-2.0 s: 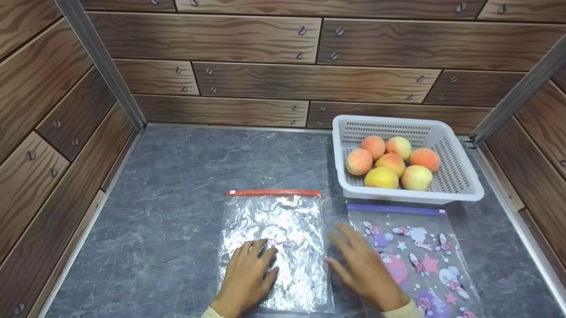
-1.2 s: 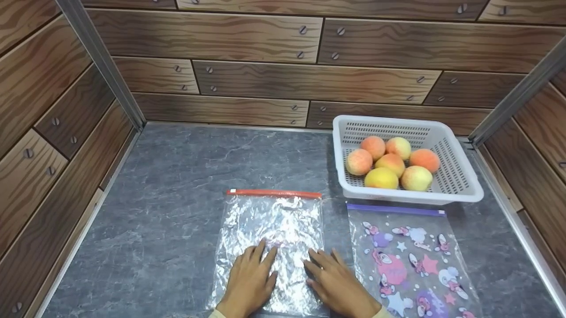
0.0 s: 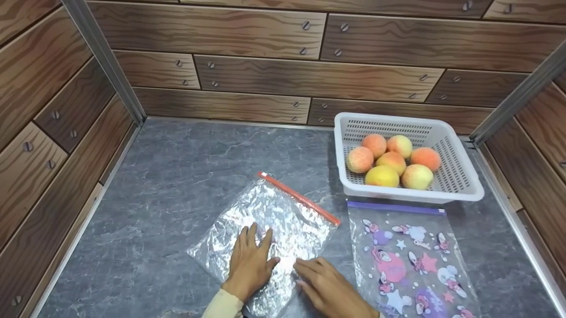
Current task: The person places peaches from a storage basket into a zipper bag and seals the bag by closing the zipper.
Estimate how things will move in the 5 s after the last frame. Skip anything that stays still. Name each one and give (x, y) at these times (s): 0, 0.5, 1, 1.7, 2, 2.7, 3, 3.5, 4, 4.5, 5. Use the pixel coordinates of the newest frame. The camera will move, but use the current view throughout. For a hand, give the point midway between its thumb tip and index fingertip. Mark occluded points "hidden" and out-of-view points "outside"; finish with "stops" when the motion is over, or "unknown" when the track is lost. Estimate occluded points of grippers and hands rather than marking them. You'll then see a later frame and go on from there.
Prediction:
left hand: (284, 245) (283, 249) (282, 253) (276, 250) (287, 252) (291, 258) (300, 255) (313, 261) stops
right hand: (303, 273) (313, 261) (316, 262) (311, 272) (305, 275) (314, 258) (327, 245) (333, 242) stops

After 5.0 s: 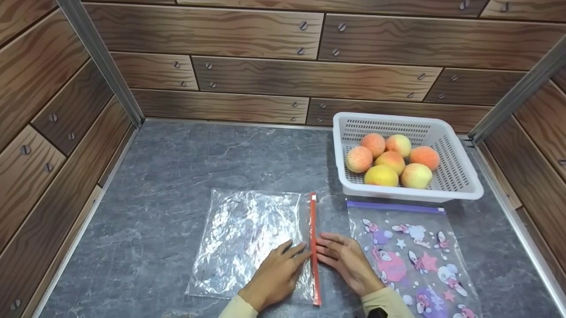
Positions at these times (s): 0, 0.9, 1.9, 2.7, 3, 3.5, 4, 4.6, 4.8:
clear zipper bag with red zipper: (258, 244) (262, 247) (265, 247) (264, 248) (265, 247) (264, 248) (265, 249) (270, 253) (275, 255)
left hand: (315, 259) (317, 241) (318, 240) (316, 243) (317, 245) (316, 246) (316, 245) (302, 240) (290, 239)
right hand: (330, 240) (326, 236) (321, 237) (318, 240) (318, 241) (319, 242) (320, 243) (326, 240) (331, 240)

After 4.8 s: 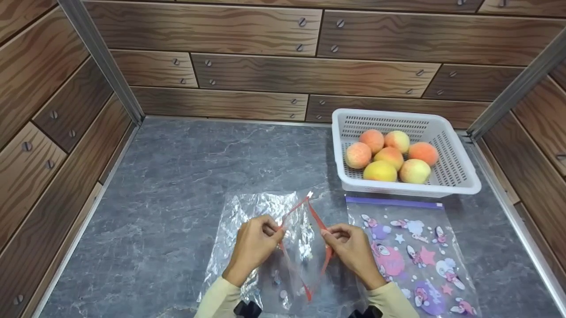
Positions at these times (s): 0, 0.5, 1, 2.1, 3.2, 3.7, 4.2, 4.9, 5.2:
left hand: (290, 234) (272, 232) (264, 234) (283, 232) (257, 230) (280, 229) (285, 230) (292, 229) (292, 229)
right hand: (330, 235) (344, 232) (350, 237) (346, 233) (353, 235) (350, 231) (346, 230) (343, 231) (362, 216)

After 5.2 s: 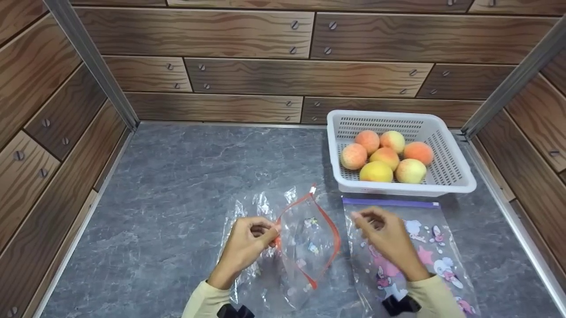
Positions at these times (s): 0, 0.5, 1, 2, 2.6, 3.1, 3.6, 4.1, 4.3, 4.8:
clear zipper bag with red zipper: (275, 251) (272, 251) (268, 249) (264, 248) (258, 248) stops
yellow peach with red blush: (376, 174) (376, 174) (376, 174) (373, 172) (384, 164) (372, 164) (340, 193) (316, 213) (311, 217) (306, 226)
right hand: (359, 217) (402, 157) (381, 170) (380, 173) (393, 163) (383, 167) (356, 196) (332, 215) (325, 219) (316, 227)

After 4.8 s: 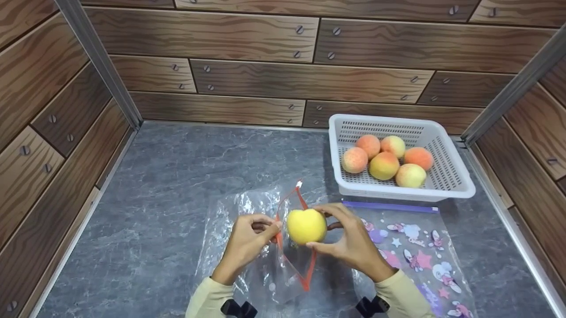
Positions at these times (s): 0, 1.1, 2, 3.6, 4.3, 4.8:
yellow peach with red blush: (307, 227) (303, 229) (284, 233) stops
right hand: (317, 229) (311, 229) (325, 214) (375, 153) (394, 158) (390, 160)

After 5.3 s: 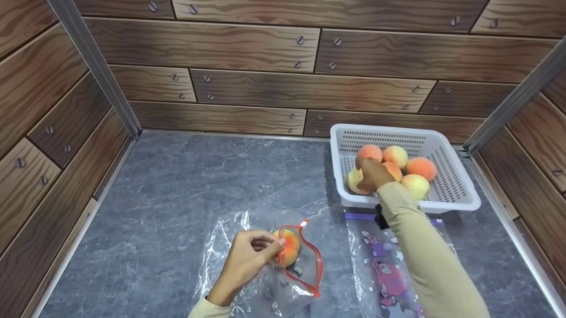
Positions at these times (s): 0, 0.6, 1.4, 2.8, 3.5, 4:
pink and cream peach: (357, 179) (357, 182) (382, 163) (324, 247) (310, 262) (308, 264)

